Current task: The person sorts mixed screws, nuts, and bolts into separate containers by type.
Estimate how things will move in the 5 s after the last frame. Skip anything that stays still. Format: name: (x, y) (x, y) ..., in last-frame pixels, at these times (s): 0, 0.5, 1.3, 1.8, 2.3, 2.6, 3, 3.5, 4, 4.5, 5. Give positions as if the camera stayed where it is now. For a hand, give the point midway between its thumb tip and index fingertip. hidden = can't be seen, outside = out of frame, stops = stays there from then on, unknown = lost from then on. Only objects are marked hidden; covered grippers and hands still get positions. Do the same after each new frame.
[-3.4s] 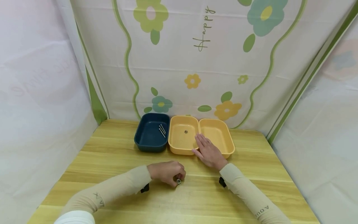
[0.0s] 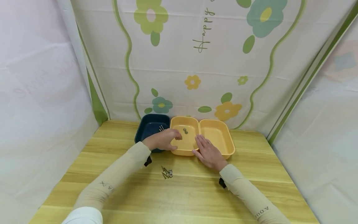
left hand: (179, 145) (176, 165) (170, 174) (170, 175) (170, 174) (170, 174) (170, 175) (171, 174) (172, 175) (172, 174) (171, 169)

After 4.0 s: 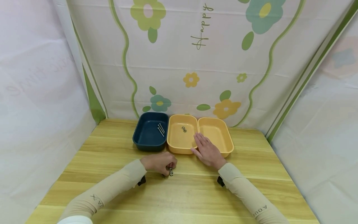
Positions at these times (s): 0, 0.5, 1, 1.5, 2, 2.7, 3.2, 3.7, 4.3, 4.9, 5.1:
silver hex nut: (171, 169) (171, 169) (170, 163) (171, 150) (174, 137) (178, 130) (180, 133) stops
left hand: (171, 174) (170, 173) (170, 168) (171, 154) (174, 140) (178, 131) (178, 135) (178, 149) (176, 167) (173, 177) (173, 178)

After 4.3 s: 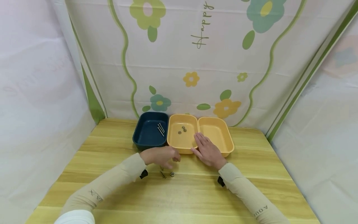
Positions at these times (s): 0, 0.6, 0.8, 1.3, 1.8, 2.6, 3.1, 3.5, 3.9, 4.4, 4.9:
silver hex nut: (172, 174) (172, 174) (172, 173) (172, 175) (172, 167) (171, 145) (174, 139) (175, 140) (177, 136) (175, 138) (174, 141)
left hand: (176, 167) (173, 177) (173, 178) (171, 179) (170, 170) (171, 148) (174, 142) (175, 142) (178, 139) (178, 138) (177, 142)

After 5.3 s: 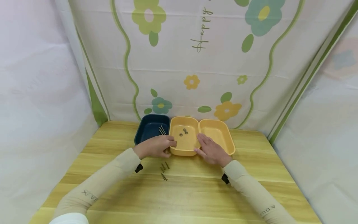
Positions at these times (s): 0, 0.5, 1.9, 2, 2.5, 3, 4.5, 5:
small dark screw: (167, 165) (167, 165) (168, 168) (169, 168) (172, 169) (176, 168) (200, 139) (203, 136)
left hand: (172, 153) (167, 164) (168, 170) (169, 171) (170, 172) (174, 171) (199, 141) (204, 138)
right hand: (197, 143) (219, 137) (229, 146) (229, 147) unknown

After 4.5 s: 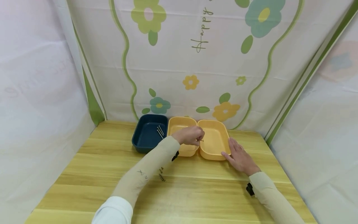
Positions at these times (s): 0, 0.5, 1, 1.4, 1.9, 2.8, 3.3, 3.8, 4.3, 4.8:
left hand: (198, 142) (202, 139) (208, 135) (202, 138) (188, 146) (164, 163) (161, 167) (161, 168) (161, 168) (165, 166)

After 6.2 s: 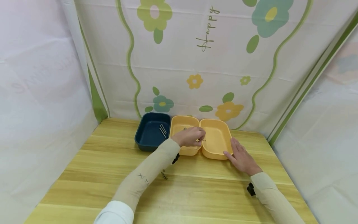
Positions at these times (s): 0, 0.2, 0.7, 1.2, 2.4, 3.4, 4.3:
small dark screw: (202, 141) (206, 139) (210, 136) (207, 140) stops
left hand: (201, 142) (205, 140) (210, 137) (214, 137) (179, 154) (162, 172) (160, 170)

